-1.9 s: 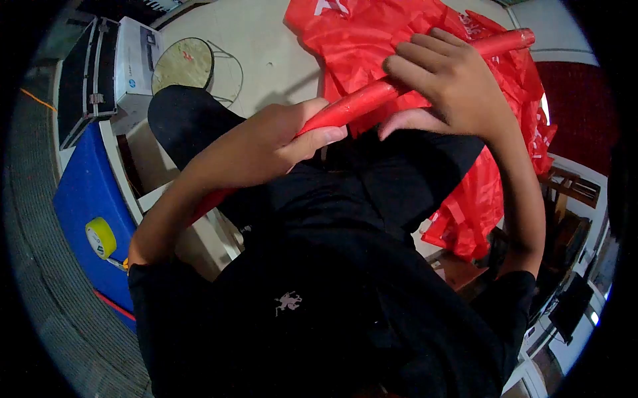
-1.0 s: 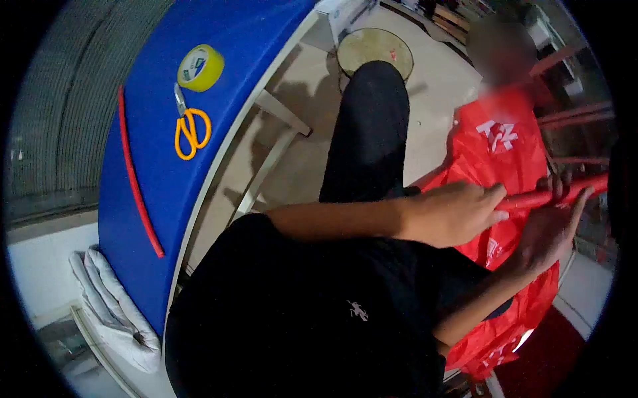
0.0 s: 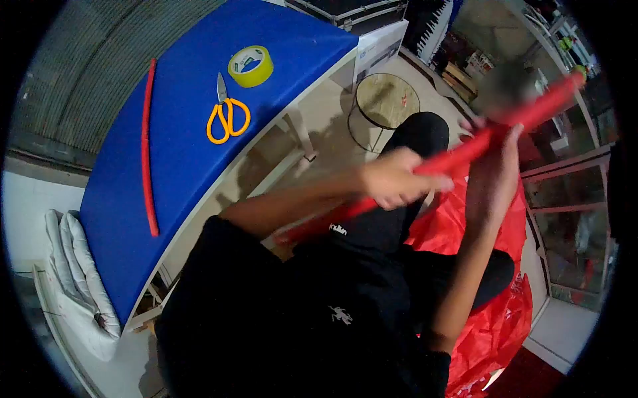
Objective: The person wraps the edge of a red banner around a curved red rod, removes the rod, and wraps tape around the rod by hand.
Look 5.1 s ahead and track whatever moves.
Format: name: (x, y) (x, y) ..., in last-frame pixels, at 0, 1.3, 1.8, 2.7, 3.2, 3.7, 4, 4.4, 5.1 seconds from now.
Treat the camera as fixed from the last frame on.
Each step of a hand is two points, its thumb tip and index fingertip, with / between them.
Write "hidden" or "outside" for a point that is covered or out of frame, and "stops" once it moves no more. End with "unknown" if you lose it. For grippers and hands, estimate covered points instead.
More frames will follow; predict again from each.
long red wrapped rod: (439, 167) (442, 119) (436, 169) (461, 193) (451, 227) (461, 197) (486, 212) (462, 265) (467, 295)
yellow roll of clear tape: (250, 66) (473, 163) (467, 192) (480, 211) (466, 252) (486, 225) (505, 254) (493, 237) (495, 264)
strip of clear tape: hidden hidden hidden (504, 255) (513, 275) (501, 297) (465, 361) (448, 397) outside
left hand: (441, 181)/(424, 185) (460, 142)/(447, 139) (441, 199)/(434, 184) (458, 229)/(462, 205) (447, 257)/(453, 236) (463, 233)/(461, 204) (478, 270)/(484, 230) (468, 263)/(469, 243) (475, 260)/(473, 235)
right hand: (521, 132)/(499, 121) (562, 242)/(570, 226) (481, 193)/(486, 199) (514, 282)/(525, 283) (538, 288)/(544, 289) (528, 329)/(538, 335) (521, 383)/(526, 392) unknown

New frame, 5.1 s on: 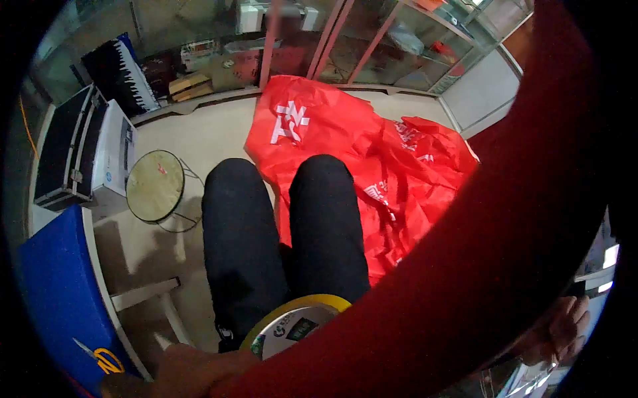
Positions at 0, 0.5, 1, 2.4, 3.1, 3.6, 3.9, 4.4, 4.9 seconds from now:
long red wrapped rod: (309, 376) (65, 280) (63, 287) (161, 214) (152, 215) (159, 211) (141, 233) (144, 228) (163, 224)
yellow roll of clear tape: (297, 326) (87, 259) (55, 292) (63, 306) stops
strip of clear tape: (503, 380) (453, 313) (361, 293) (172, 366) (143, 246) (134, 248) (137, 235) (135, 222) (151, 215)
left hand: (277, 342)/(252, 314) (86, 260)/(80, 270) (69, 280)/(61, 281) (181, 201)/(171, 170) (259, 299)/(172, 178) (175, 236)/(179, 172) (92, 333)/(157, 172) (70, 313)/(162, 174) (72, 273)/(203, 203)
right hand: (533, 275)/(550, 271) (443, 285)/(471, 271) (372, 295)/(405, 276) (201, 373)/(229, 313) (155, 223)/(196, 193) (143, 209)/(184, 182) (149, 211)/(177, 186) (132, 213)/(158, 170) (175, 209)/(132, 159)

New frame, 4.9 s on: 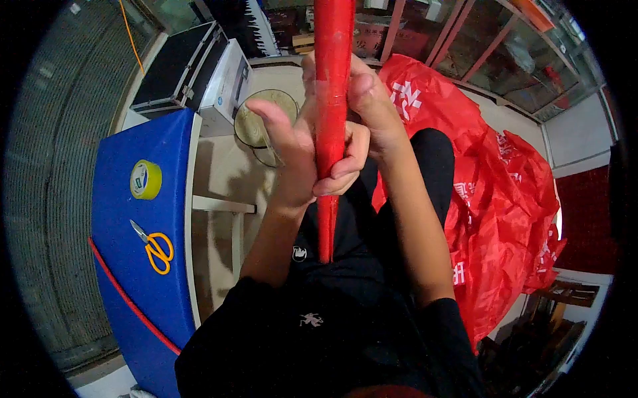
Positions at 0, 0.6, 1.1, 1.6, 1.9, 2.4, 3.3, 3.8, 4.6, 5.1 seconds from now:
long red wrapped rod: (331, 104) (333, 105) (344, 109) (337, 109) (335, 110) (281, 121) (347, 116) (356, 115) (383, 124) (392, 136)
left hand: (223, 115)/(360, 106) (227, 105)/(355, 94) (227, 95)/(305, 62) (237, 86)/(240, 72) (239, 74)/(245, 69) (267, 71)/(268, 79) (319, 58)/(314, 57) (338, 58)/(338, 56) (376, 93)/(380, 90) (390, 105)/(397, 110)
right hand: (367, 84)/(306, 63) (357, 46)/(331, 53) (353, 1)/(357, 9) outside/(359, 11) (374, 5)/(355, 16) (308, 19)/(330, 12) (374, 29)/(371, 34) (395, 16)/(376, 15) (453, 24)/(434, 47) (466, 57)/(454, 68)

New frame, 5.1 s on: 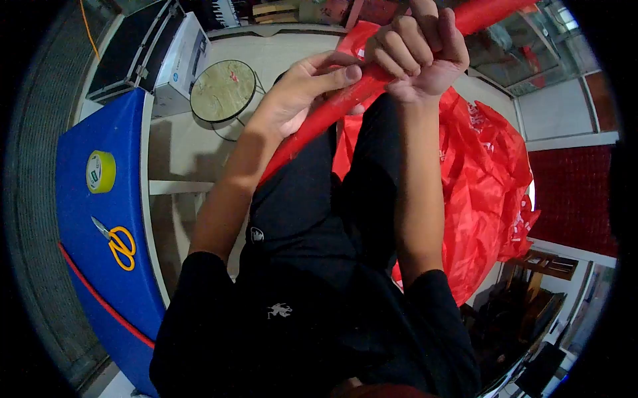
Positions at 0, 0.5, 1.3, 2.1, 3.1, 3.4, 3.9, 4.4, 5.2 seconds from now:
long red wrapped rod: (354, 93) (356, 107) (337, 173) (301, 228) (308, 214) stops
yellow roll of clear tape: (101, 171) (101, 171) (101, 171) (99, 168) (257, 113) (272, 116) (298, 157) (265, 221) (261, 259)
left hand: (352, 62)/(361, 68) (351, 78)/(383, 120) (366, 137)/(386, 164) (115, 158)/(103, 166) (278, 158)/(256, 129) (286, 168)/(266, 136) (295, 183)/(290, 164) (314, 233)/(280, 205) (312, 262)/(290, 246)
right hand: (448, 9)/(434, 16) (439, 4)/(434, 35) (466, 99)/(453, 117) (393, 205)/(387, 251) (296, 107)/(289, 94) (311, 98)/(309, 90) (395, 88)/(391, 82) (552, 252)/(552, 246) (559, 311)/(553, 307)

